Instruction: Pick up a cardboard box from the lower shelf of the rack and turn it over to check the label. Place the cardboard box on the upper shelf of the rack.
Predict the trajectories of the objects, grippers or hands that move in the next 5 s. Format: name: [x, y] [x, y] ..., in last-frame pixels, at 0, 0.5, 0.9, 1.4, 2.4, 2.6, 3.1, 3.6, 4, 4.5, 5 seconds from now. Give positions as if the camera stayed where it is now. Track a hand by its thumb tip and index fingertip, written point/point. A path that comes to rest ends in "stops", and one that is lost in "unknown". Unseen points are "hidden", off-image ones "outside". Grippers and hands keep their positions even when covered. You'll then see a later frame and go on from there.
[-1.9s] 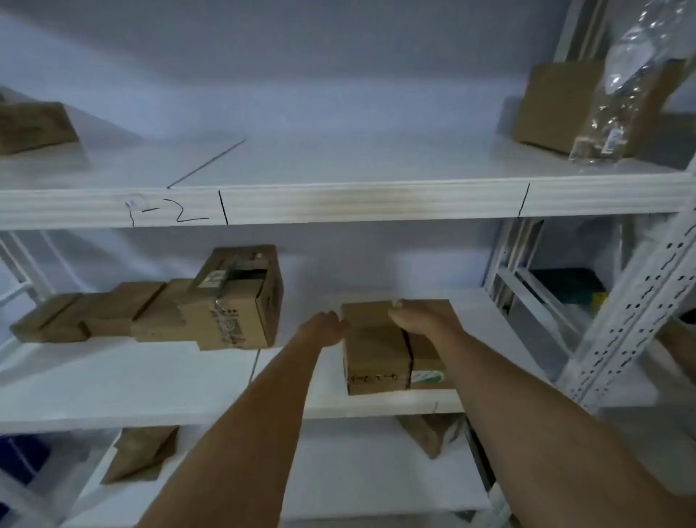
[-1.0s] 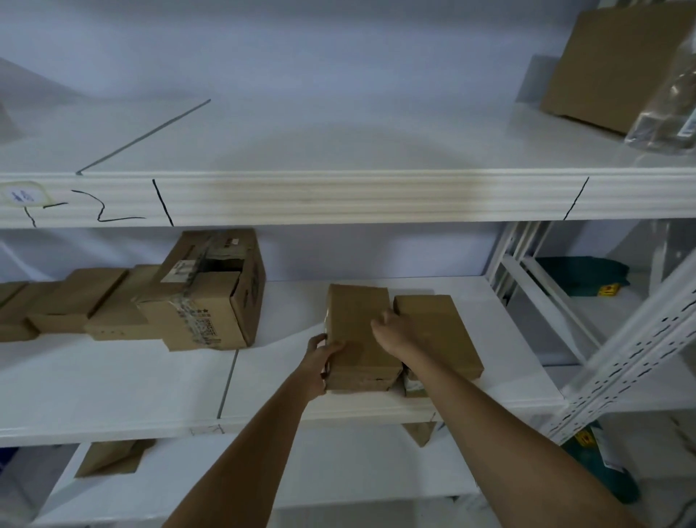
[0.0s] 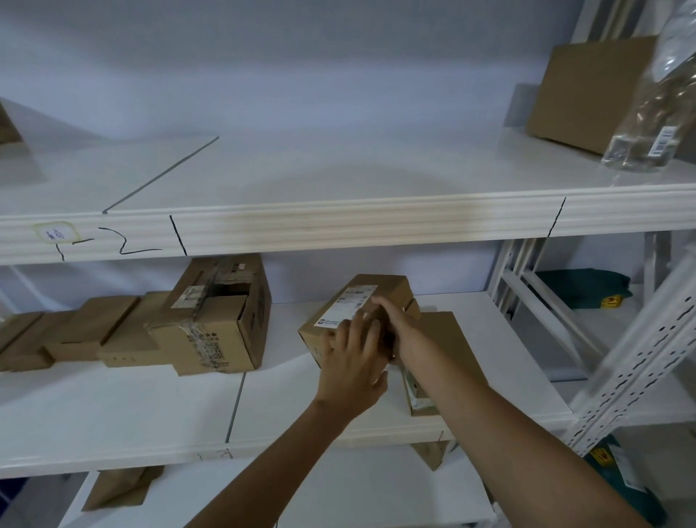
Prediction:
tall cardboard box with white shipping label: [358, 316] [359, 327] [359, 324] [363, 332] [204, 440] [117, 458] outside [15, 60] [82, 105] [88, 101] [96, 115]
left hand: [379, 368]/[364, 329] [344, 333]/[345, 328] [342, 337]/[335, 320] [347, 345]/[341, 329] [114, 515]/[162, 436] outside/[69, 441] outside outside outside/[13, 79] outside/[17, 84] outside
right hand: [364, 295]/[371, 314] [385, 313]/[382, 318] [382, 313]/[381, 311] [389, 319]/[387, 316] [221, 439]/[225, 417] [117, 464]/[148, 419] outside outside [44, 93]/[82, 31] [55, 92]/[95, 48] [14, 94]/[86, 95]

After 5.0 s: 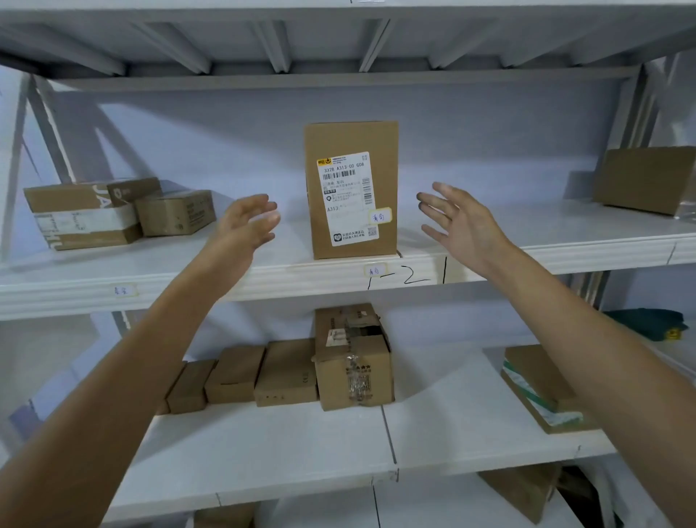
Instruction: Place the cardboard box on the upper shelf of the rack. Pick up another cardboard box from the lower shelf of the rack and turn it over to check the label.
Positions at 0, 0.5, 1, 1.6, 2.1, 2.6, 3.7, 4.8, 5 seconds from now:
flat cardboard box with green-white tape: [546, 386] [546, 386] [546, 386] [549, 391] [542, 389] [532, 370] [548, 367] stops
left hand: [277, 222]/[275, 203] [428, 342]/[425, 334] [560, 365]/[550, 368] [561, 370]/[534, 384] [557, 363]/[531, 382] [567, 359]/[521, 366] [561, 337]/[514, 345] [593, 362]/[545, 362] [590, 367]/[542, 368]
right hand: [439, 194]/[430, 192] [489, 299]/[483, 296] [654, 354]/[641, 354] [606, 370]/[611, 369] [574, 376]/[577, 370] [585, 362]/[584, 361] [592, 349]/[583, 356] [599, 349]/[580, 346] [597, 353]/[580, 347]

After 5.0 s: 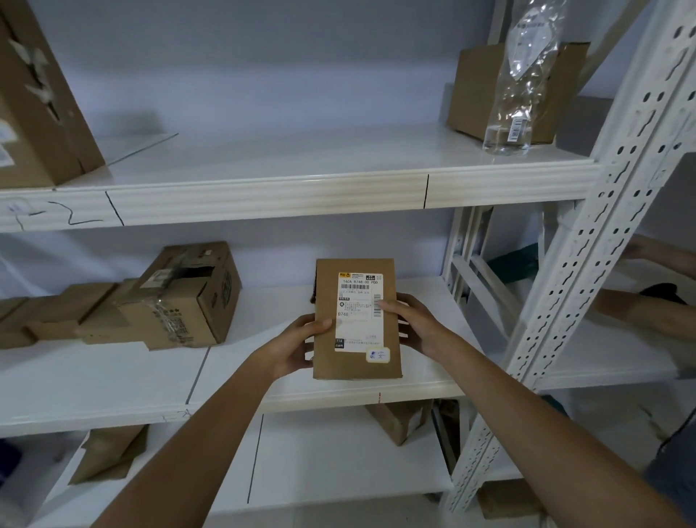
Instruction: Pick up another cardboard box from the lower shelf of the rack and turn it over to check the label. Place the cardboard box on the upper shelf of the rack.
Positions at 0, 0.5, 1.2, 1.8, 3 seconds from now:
flat cardboard box with green-white tape: [356, 318] [287, 350] outside outside outside
left hand: [334, 324]/[329, 319] [258, 367]/[260, 348] outside outside outside
right hand: [376, 306]/[380, 298] [311, 332]/[318, 318] outside outside outside

